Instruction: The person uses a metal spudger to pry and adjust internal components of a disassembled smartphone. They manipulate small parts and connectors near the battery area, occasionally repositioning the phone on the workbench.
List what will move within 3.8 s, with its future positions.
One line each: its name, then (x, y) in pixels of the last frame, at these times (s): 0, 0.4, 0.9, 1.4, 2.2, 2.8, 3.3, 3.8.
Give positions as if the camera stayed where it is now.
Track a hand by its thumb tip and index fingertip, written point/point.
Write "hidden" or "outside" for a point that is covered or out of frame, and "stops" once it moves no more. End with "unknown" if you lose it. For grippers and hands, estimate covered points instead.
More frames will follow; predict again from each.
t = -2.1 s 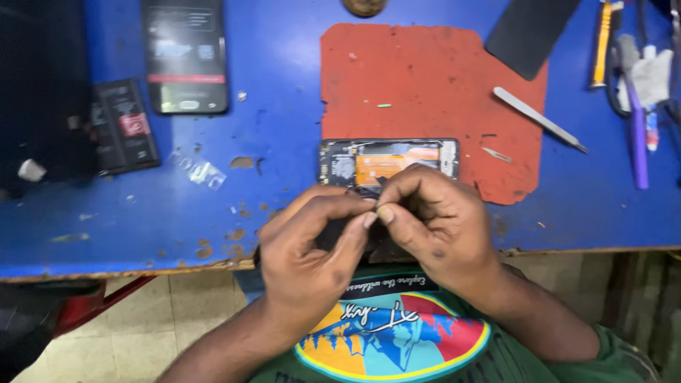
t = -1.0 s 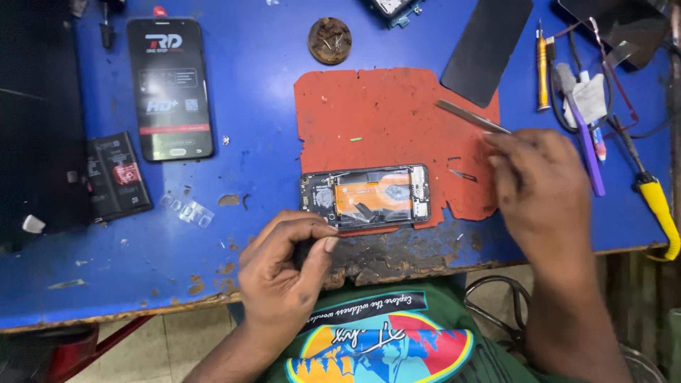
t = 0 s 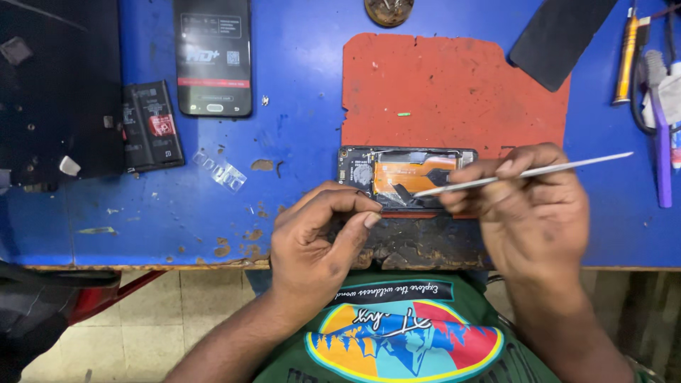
metal tweezers: (524, 174) (488, 189) (475, 187) (470, 186) (518, 233) (491, 265) (493, 264) (479, 235)
left hand: (371, 216)/(372, 208) (370, 216)/(372, 208) (364, 217)/(366, 209) (363, 217)/(364, 208) (346, 231)/(355, 217) (383, 259)/(387, 232) (375, 259)/(379, 239) (363, 249)/(363, 235)
right hand: (497, 177)/(506, 164) (457, 205)/(479, 189) (446, 202)/(464, 185) (444, 200)/(464, 185) (470, 239)/(503, 227) (443, 292)/(469, 271) (446, 282)/(473, 266) (439, 241)/(464, 231)

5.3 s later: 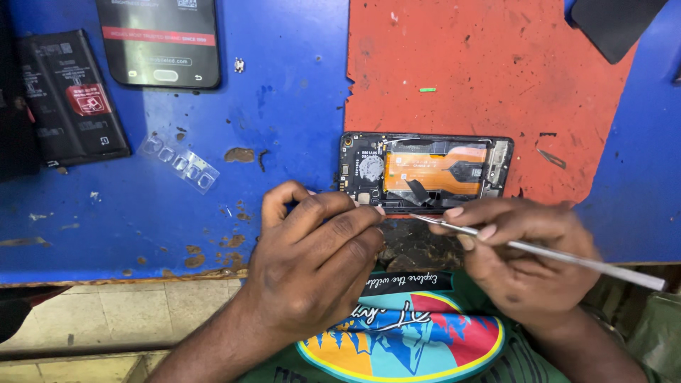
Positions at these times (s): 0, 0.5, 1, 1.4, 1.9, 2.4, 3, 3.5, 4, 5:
metal tweezers: (535, 250) (511, 268) (501, 269) (508, 267) (535, 245) (505, 247) (497, 235) (519, 212) (517, 212) (509, 216)
left hand: (370, 247)/(373, 235) (370, 247)/(370, 236) (369, 248)/(373, 233) (371, 246)/(373, 233) (373, 243)/(374, 228) (369, 233)/(372, 214) (366, 226)/(366, 209) (365, 218)/(367, 198) (364, 216)/(365, 195) (361, 222)/(365, 200)
right hand: (470, 245)/(490, 229) (442, 240)/(479, 237) (437, 241)/(466, 236) (446, 241)/(478, 235) (474, 238)/(504, 224) (446, 245)/(473, 227) (440, 232)/(465, 218) (456, 203)/(496, 192) (453, 205)/(488, 191) (447, 207)/(478, 197)

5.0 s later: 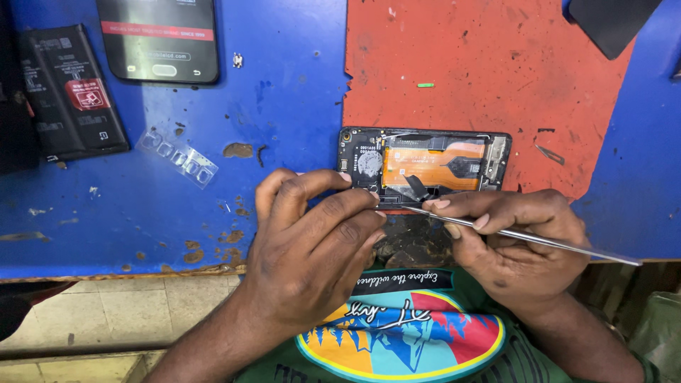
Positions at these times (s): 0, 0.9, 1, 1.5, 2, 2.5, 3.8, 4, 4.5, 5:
metal tweezers: (521, 235) (523, 247) (523, 247) (519, 252) (514, 252) (508, 249) (511, 248) (510, 246) (507, 242) (506, 241)
left hand: (374, 238)/(378, 218) (377, 241)/(378, 220) (377, 241)/(379, 221) (374, 242)/(379, 221) (370, 243)/(373, 222) (372, 240)/(384, 222) (379, 232)/(396, 202) (382, 227)/(393, 200) (378, 219)/(392, 197) (373, 220)/(389, 196)
right hand: (458, 224)/(490, 215) (457, 235)/(491, 225) (456, 235)/(490, 225) (451, 237)/(485, 227) (446, 235)/(483, 226) (440, 238)/(477, 227) (443, 236)/(479, 224) (442, 232)/(477, 222) (439, 229)/(475, 218) (440, 228)/(474, 217)

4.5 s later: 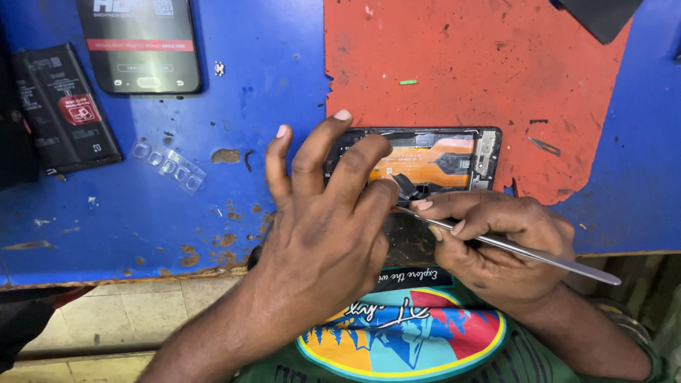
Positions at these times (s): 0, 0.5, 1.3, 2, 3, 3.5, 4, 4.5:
metal tweezers: (507, 245) (506, 243) (507, 248) (523, 243) (594, 234) (562, 222) (530, 237) (526, 248)
opened smartphone with orange flex cable: (410, 168) (410, 168) (410, 168) (410, 168) (414, 163) (423, 152) stops
left hand: (371, 222)/(385, 200) (366, 223)/(381, 199) (366, 221)/(381, 201) (367, 216)/(382, 192) (364, 214)/(370, 185) (379, 185)/(376, 166) stops
right hand: (435, 232)/(471, 220) (437, 230)/(471, 219) (437, 229)/(471, 224) (451, 228)/(485, 220) (516, 213)/(560, 207) (483, 200)/(523, 194) (448, 206)/(486, 203) (437, 215)/(478, 209)

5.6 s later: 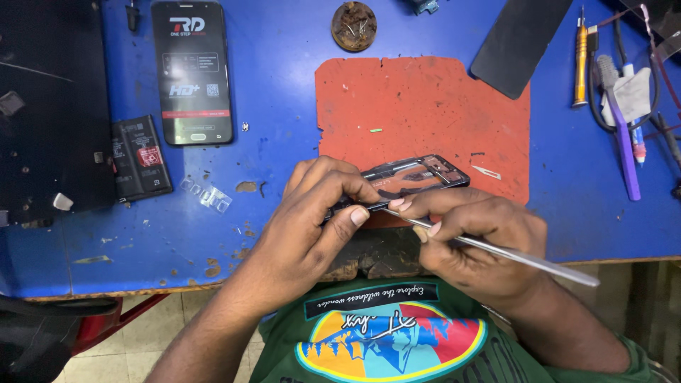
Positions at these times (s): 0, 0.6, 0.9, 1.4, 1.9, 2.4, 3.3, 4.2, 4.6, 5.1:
metal tweezers: (488, 247) (486, 251) (477, 249) (501, 240) (554, 180) (496, 166) (380, 138) (445, 243) (437, 245) (414, 252)
opened smartphone with orange flex cable: (398, 184) (399, 184) (394, 184) (391, 184) (381, 188) (368, 190) (368, 188) (386, 182) (395, 179) (395, 177)
small green side button: (376, 130) (376, 130) (376, 130) (376, 130) (376, 130) (376, 130) hidden hidden (378, 201) hidden
left hand: (366, 213)/(368, 199) (365, 213)/(368, 201) (359, 211)/(364, 200) (355, 211)/(361, 197) (344, 214)/(343, 190) (326, 211)/(324, 193) (327, 214)/(327, 199) (363, 197)/(364, 184) stops
right hand: (420, 232)/(445, 222) (415, 233)/(442, 227) (413, 227)/(435, 226) (440, 236)/(462, 222) (531, 170)/(530, 164) (499, 166)/(487, 141) (388, 133)/(382, 116) (417, 208)/(407, 194) (397, 206)/(416, 194) (400, 218)/(384, 200)

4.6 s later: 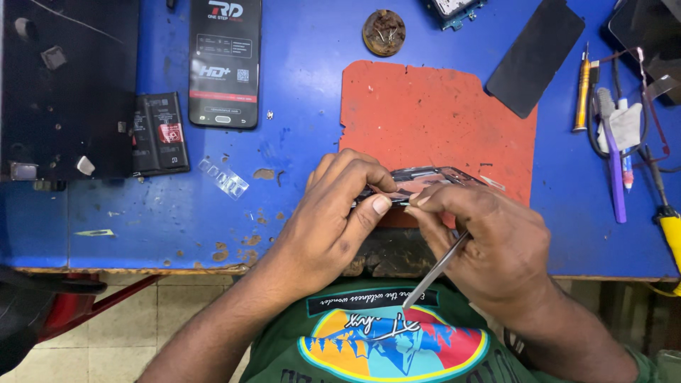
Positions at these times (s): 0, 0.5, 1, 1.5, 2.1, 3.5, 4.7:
metal tweezers: (452, 252) (429, 257) (456, 255) (439, 254) (440, 258) (417, 270) (493, 240)
opened smartphone with orange flex cable: (413, 186) (413, 184) (414, 184) (412, 184) (398, 192) (384, 197) (386, 193)
left hand: (386, 199)/(385, 187) (385, 198)/(385, 186) (382, 192)/(382, 183) (381, 189)/(382, 180) (383, 228)/(378, 168) (369, 230)/(372, 170) (370, 235)/(375, 168)
right hand: (413, 212)/(437, 200) (417, 223)/(404, 204) (423, 210)/(417, 195) (414, 212)/(403, 192) (414, 217)/(420, 202) (395, 242)/(393, 220) (568, 237)/(474, 238)

